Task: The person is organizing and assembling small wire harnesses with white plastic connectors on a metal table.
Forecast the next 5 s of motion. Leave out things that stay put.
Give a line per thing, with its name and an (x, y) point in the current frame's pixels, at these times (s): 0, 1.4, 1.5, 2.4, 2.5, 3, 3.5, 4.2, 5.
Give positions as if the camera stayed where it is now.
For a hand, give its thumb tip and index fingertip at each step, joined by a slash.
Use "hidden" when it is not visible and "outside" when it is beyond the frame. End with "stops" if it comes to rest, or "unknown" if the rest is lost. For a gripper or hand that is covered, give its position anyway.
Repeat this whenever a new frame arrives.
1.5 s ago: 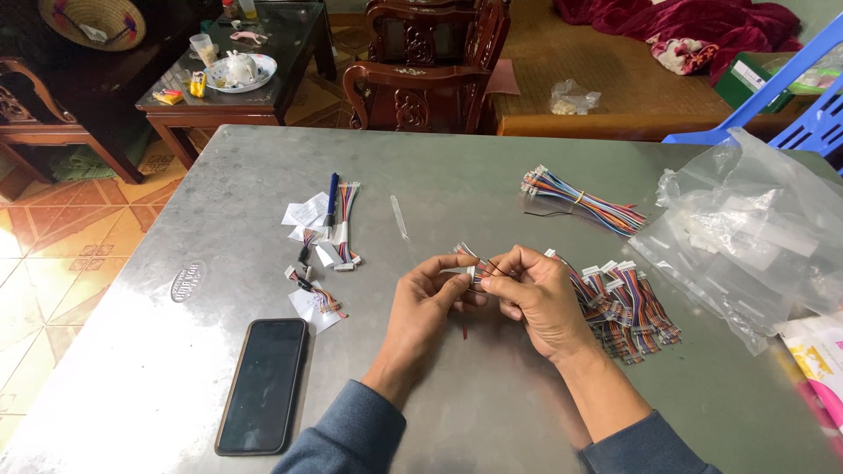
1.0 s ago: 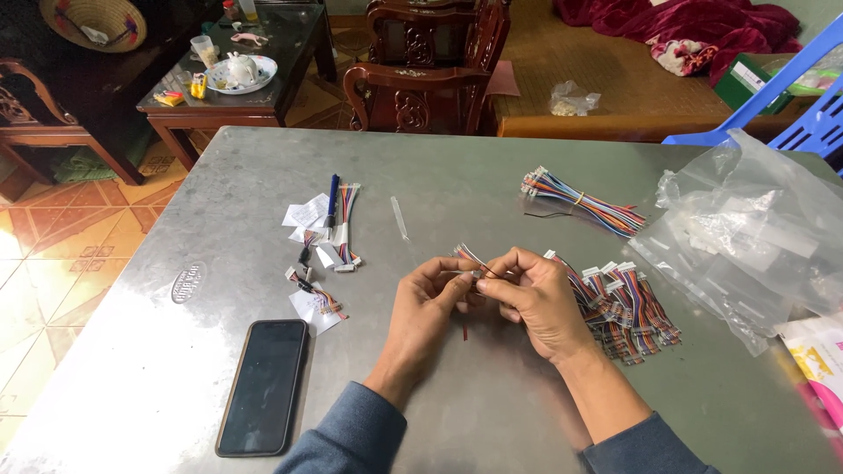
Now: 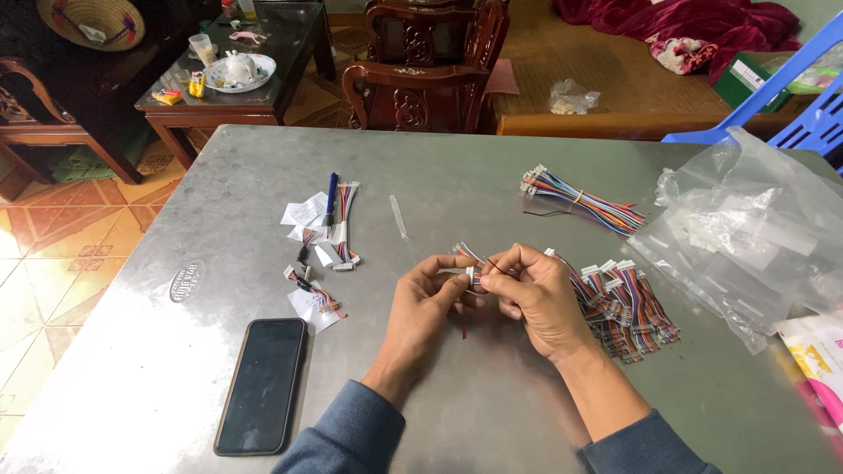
short multicolored wire harness: (482, 279) (481, 282) (481, 282) (532, 271) (535, 271) (550, 271) (566, 271) stops
short multicolored wire harness: (472, 255) (472, 255) (472, 255) (472, 255) (474, 266) (482, 247) (489, 258) (497, 273) (490, 271)
left hand: (466, 279)/(475, 263) (468, 281)/(479, 266) (468, 284)/(480, 267) (436, 286)/(446, 260) (443, 288)/(452, 268) (451, 291)/(463, 283) (466, 283)/(466, 289) (463, 289)/(466, 294) (470, 282)/(471, 288)
right hand: (480, 280)/(492, 279) (485, 284)/(492, 284) (482, 286)/(492, 286) (511, 269)/(509, 260) (492, 279)/(488, 270) (493, 267)/(494, 240) (472, 273)/(473, 269) (479, 274)/(485, 289) (492, 269)/(504, 255)

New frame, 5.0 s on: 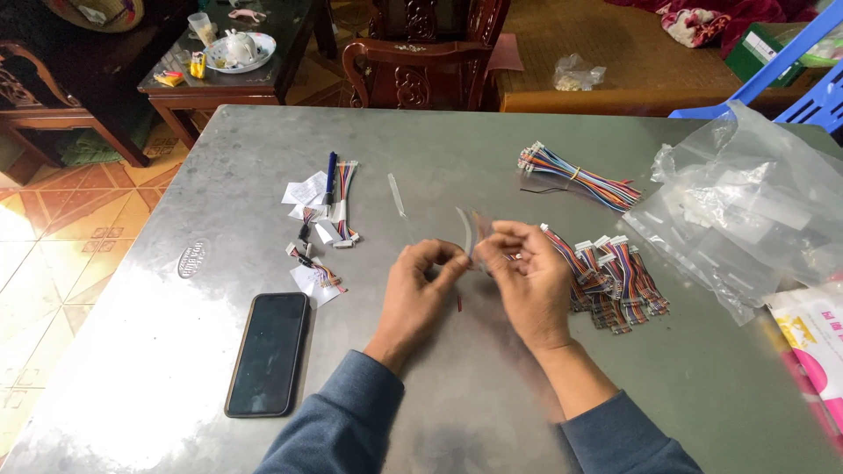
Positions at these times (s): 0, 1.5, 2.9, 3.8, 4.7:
left hand: (464, 256)/(465, 261) (452, 244)/(458, 226) (450, 252)/(462, 237) stops
right hand: (484, 242)/(497, 229) (469, 243)/(477, 245) (469, 249)/(475, 253) stops

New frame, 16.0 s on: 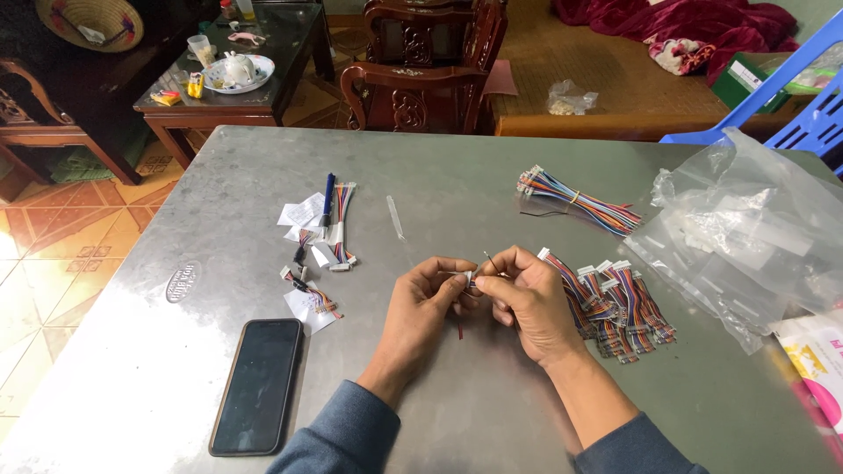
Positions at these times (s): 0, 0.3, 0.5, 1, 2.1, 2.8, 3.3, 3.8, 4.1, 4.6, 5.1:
short multicolored wire harness: (481, 280) (479, 279) (479, 281) (480, 280) (474, 280) (516, 286) hidden hidden hidden hidden hidden
small white plastic connector: (468, 279) (467, 278) (469, 280) (468, 279) (464, 277) (498, 274) hidden hidden hidden hidden hidden
pile of short wire harnesses: (619, 309) (619, 309) (619, 309) (619, 309) (619, 309) (578, 297) (508, 291) (475, 280) stops
short multicolored wire harness: hidden hidden hidden hidden hidden hidden hidden hidden (497, 336) (513, 344) (513, 344)
left hand: (464, 278)/(475, 268) (463, 279)/(475, 268) (465, 282)/(477, 271) (464, 281)/(475, 272) (457, 280)/(473, 272) (449, 280)/(462, 270) (455, 293)/(459, 268) (446, 284)/(445, 255) (457, 289)/(446, 251) (466, 280)/(457, 247) (445, 271)/(453, 245)
right hand: (473, 280)/(485, 277) (480, 277)/(489, 277) (478, 279)/(489, 281) (484, 281)/(489, 282) (475, 284)/(480, 285) (558, 291)/(627, 264) (495, 302)/(519, 251) (448, 312)/(511, 242) (466, 317)/(498, 243) (494, 304)/(476, 263) (493, 284)/(495, 277)

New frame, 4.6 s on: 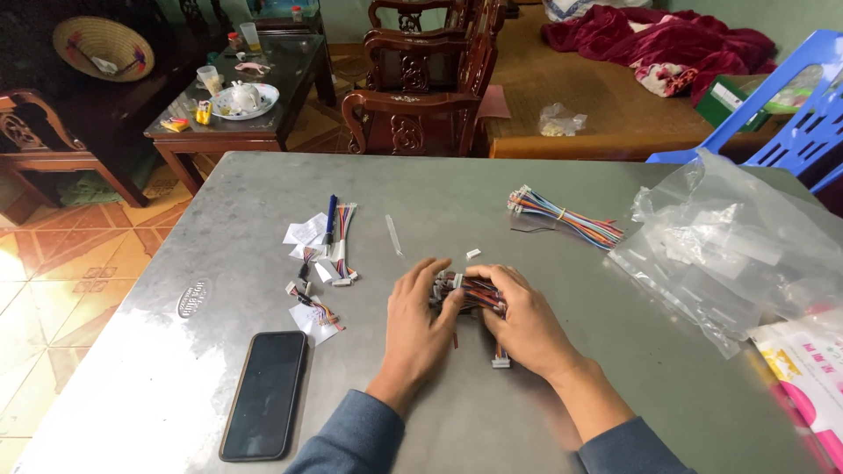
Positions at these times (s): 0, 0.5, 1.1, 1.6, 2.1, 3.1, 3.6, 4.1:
short multicolored wire harness: (501, 352) (501, 352) (505, 369) (491, 359) hidden hidden hidden hidden
left hand: (459, 292)/(450, 261) (439, 283)/(446, 259) (431, 302)/(437, 272) (435, 308)/(448, 284) (460, 303)/(458, 283) (461, 302)/(461, 273) (425, 274)/(437, 258) (386, 258)/(440, 263)
right hand: (486, 314)/(468, 276) (484, 296)/(486, 289) (516, 362)/(493, 346) (504, 356)/(514, 353) (482, 337)/(475, 292) (498, 301)/(477, 285) (506, 306)/(482, 257) (411, 388)/(423, 364)

